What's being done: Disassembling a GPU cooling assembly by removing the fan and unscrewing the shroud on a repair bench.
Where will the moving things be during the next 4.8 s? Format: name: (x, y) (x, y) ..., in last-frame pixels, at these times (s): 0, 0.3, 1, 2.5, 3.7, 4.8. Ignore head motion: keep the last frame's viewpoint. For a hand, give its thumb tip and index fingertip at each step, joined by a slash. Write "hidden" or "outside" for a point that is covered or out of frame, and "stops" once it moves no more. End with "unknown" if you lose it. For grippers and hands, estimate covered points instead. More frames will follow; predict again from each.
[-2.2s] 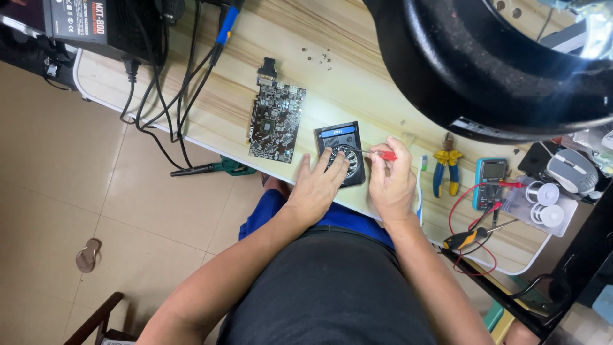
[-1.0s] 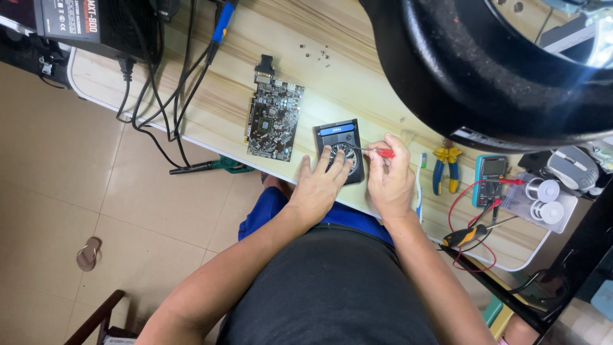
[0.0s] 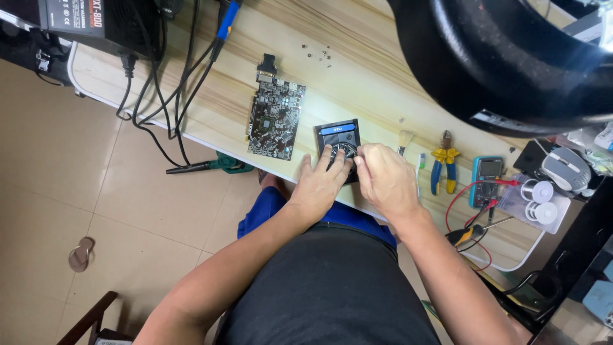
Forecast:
left hand: (333, 181)/(349, 159) (333, 181)/(350, 160) (333, 182)/(349, 160) (339, 191)/(327, 122) stops
right hand: (356, 159)/(360, 151) (356, 163)/(370, 162) (361, 161)/(368, 160) (359, 156)/(370, 150) (363, 157)/(379, 155) (361, 151)/(377, 152)

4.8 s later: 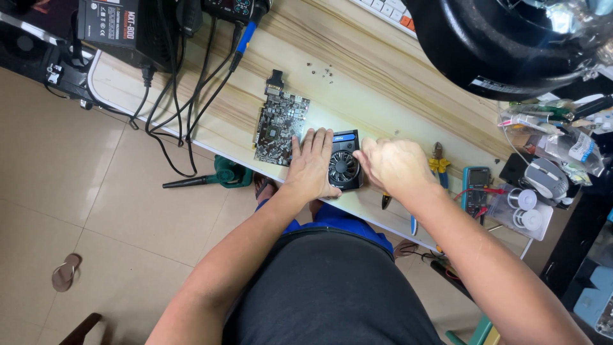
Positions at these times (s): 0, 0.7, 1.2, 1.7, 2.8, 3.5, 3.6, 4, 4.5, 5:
right hand: (363, 156)/(377, 158) (358, 160)/(369, 155) (359, 156)/(367, 153) (358, 158)/(364, 150) (358, 156)/(367, 155) (360, 156)/(373, 156) (357, 161)/(370, 155) (357, 161)/(361, 150) (360, 160)/(363, 155) (360, 161)/(374, 160)

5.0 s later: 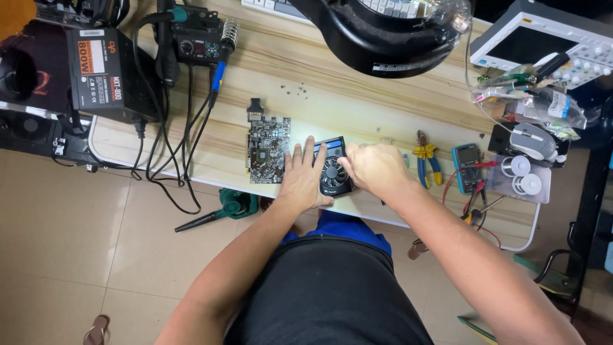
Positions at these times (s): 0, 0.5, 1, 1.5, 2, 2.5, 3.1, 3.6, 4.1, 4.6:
left hand: (334, 203)/(324, 144) (334, 199)/(329, 161) (333, 199)/(322, 171) (335, 193)/(332, 165) (335, 194)/(334, 166) (335, 170)/(336, 157) (338, 174)/(337, 159) (341, 198)/(338, 145) (337, 197)/(335, 165) (338, 198)/(336, 165)

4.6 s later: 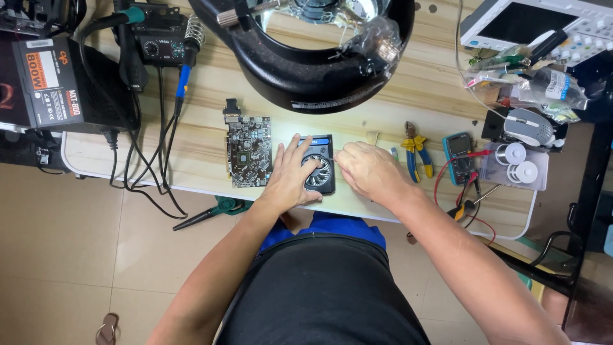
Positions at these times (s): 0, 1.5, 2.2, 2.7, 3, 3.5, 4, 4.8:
red-handled screwdriver: (333, 159) (346, 170) (343, 166) (345, 170) (350, 181) (351, 184) (335, 187) (355, 176)
black MSI GPU fan shroud with blue label: (315, 165) (316, 165) (313, 166) (318, 172) (320, 185) stops
left hand: (323, 200)/(319, 166) (316, 172)/(298, 140) (305, 173)/(296, 161) (318, 165)/(311, 161) (320, 169)/(315, 164) (327, 180)/(319, 174) (322, 181)/(313, 175) (322, 176)/(314, 172)
right hand: (340, 168)/(348, 167) (336, 173)/(338, 165) (331, 174)/(333, 163) (335, 178)/(334, 172) (340, 189)/(338, 180) (341, 193)/(339, 184) (339, 191)/(327, 175) (352, 177)/(345, 164)

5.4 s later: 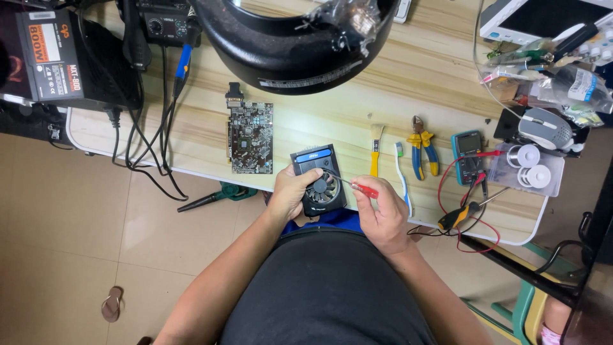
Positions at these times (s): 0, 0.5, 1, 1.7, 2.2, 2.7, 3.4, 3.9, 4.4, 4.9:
red-handled screwdriver: (354, 185) (351, 183) (354, 181) (377, 182) (386, 181) (381, 179) (384, 177) (380, 176) (377, 173) (376, 172)
black MSI GPU fan shroud with blue label: (319, 179) (319, 179) (318, 178) (293, 177) (287, 175) (298, 173) (315, 159) stops
left hand: (324, 168)/(317, 163) (325, 168)/(317, 163) (324, 168)/(317, 163) (287, 170)/(280, 163) (280, 169)/(274, 163) (295, 164)/(286, 156) (313, 154)/(294, 135) (313, 154)/(298, 136) stops
right hand: (357, 189)/(357, 181) (354, 187)/(355, 178) (358, 185)/(359, 176) (378, 185)/(378, 176) (388, 183)/(388, 175) (383, 181)/(384, 175) (387, 178)/(388, 171) (384, 176)/(385, 169) (381, 174)/(382, 166) (380, 173)/(380, 166)

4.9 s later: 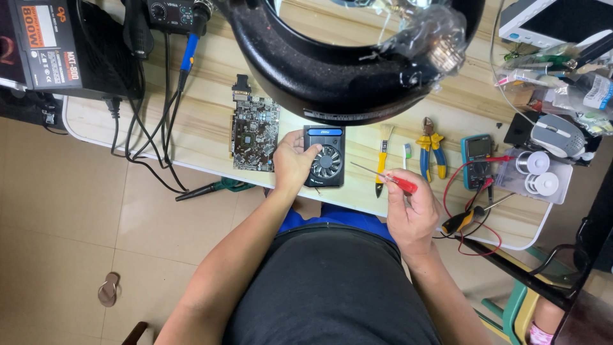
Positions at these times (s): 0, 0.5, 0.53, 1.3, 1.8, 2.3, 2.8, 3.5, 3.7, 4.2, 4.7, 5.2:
red-handled screwdriver: (390, 178) (389, 179) (389, 179) (390, 179) (390, 180) (388, 180) (390, 180) (407, 181) (404, 182) (400, 181) (398, 178) (395, 177)
left hand: (321, 148)/(308, 135) (320, 148)/(307, 136) (320, 148)/(307, 135) (325, 169)/(323, 151) (331, 192)/(332, 163) (328, 190)/(331, 164) (335, 183)/(324, 150) (333, 157)/(343, 157) (337, 156)/(346, 159) (337, 162)/(343, 162) (335, 161)/(341, 160) (330, 158)/(337, 154)
right hand: (393, 180)/(394, 172) (394, 181)/(395, 173) (394, 181)/(395, 173) (393, 180)/(395, 174) (394, 182)/(395, 174) (393, 183)/(394, 175) (395, 183)/(396, 175) (416, 184)/(412, 175) (413, 185)/(410, 176) (409, 185)/(407, 175) (404, 180)/(404, 171) (401, 179)/(402, 171)

